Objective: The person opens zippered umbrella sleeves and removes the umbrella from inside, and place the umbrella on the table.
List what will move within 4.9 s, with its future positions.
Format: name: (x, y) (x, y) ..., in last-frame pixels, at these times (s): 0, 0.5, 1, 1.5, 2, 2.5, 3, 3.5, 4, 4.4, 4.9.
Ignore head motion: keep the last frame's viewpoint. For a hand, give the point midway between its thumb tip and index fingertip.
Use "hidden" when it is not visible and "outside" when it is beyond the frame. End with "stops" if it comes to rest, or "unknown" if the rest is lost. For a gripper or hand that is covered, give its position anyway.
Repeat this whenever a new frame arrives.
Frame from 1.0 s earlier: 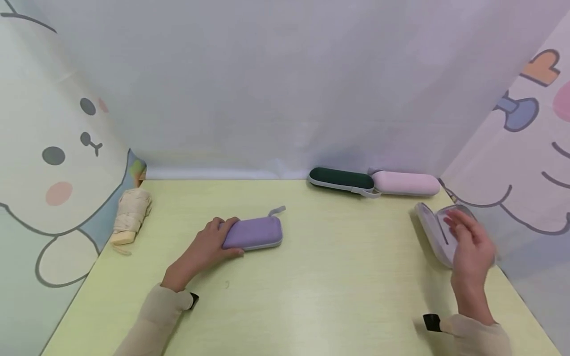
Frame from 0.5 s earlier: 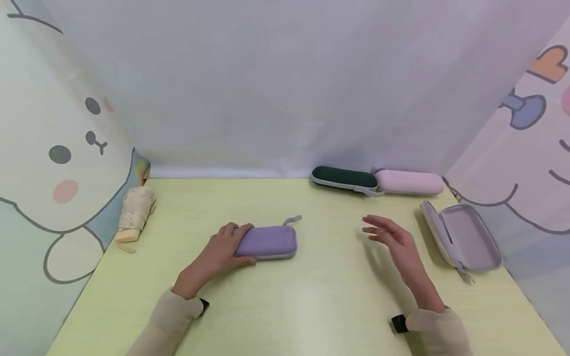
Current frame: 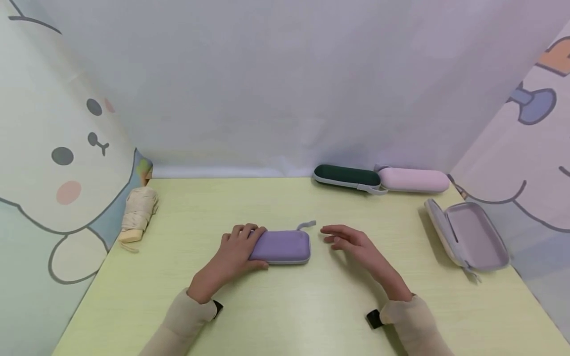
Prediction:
purple zippered umbrella case: (277, 247) (286, 249) (291, 249) (294, 252) stops
left hand: (266, 251) (277, 253) (282, 253) (284, 254) (294, 259) stops
right hand: (330, 237) (314, 238) (319, 234) (320, 237) (321, 240) (323, 241) (329, 252) (329, 255) (330, 259) (332, 264) (331, 268)

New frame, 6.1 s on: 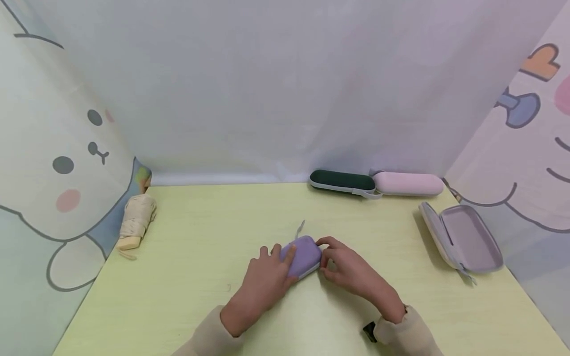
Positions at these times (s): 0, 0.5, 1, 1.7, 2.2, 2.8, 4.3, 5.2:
right hand: (324, 276) (323, 276) (321, 276) (320, 276) (318, 279) (315, 283) (310, 291) (310, 292)

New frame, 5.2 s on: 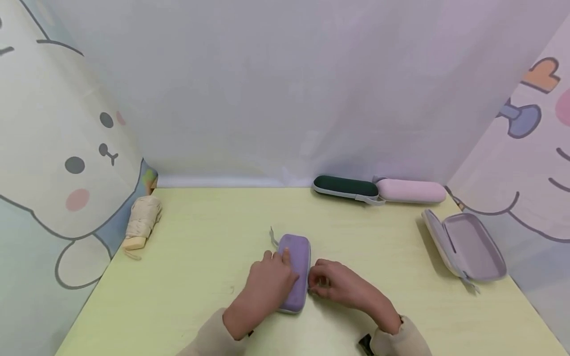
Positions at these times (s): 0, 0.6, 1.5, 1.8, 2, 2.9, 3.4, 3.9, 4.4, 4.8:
left hand: (292, 266) (303, 273) (299, 272) (298, 271) (297, 275) (294, 294) (295, 291) (295, 290) stops

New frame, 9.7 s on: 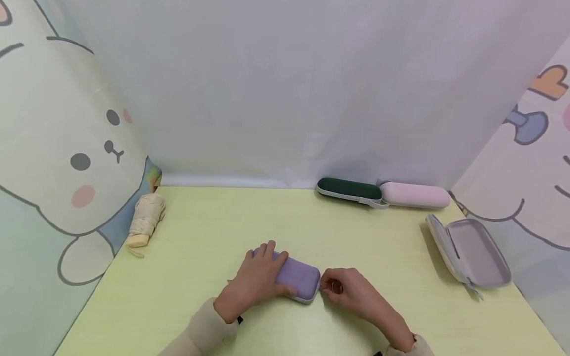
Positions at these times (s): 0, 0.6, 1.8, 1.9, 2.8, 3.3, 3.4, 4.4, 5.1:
right hand: (326, 297) (325, 297) (319, 309) (316, 310) (310, 312) (307, 311) (304, 309) (295, 308) (286, 308)

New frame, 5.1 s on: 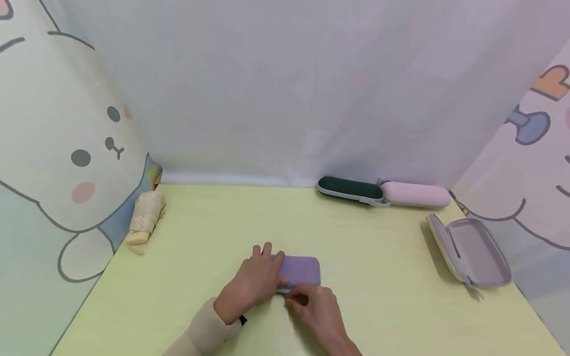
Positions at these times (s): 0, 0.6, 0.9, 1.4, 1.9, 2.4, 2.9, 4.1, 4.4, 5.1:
purple zippered umbrella case: (285, 274) (284, 274) (284, 274) (284, 275) (284, 275) (284, 273) (288, 258) (281, 270) stops
left hand: (283, 275) (281, 272) (281, 271) (280, 273) (280, 272) (285, 268) (286, 255) (286, 242) stops
right hand: (287, 306) (279, 307) stops

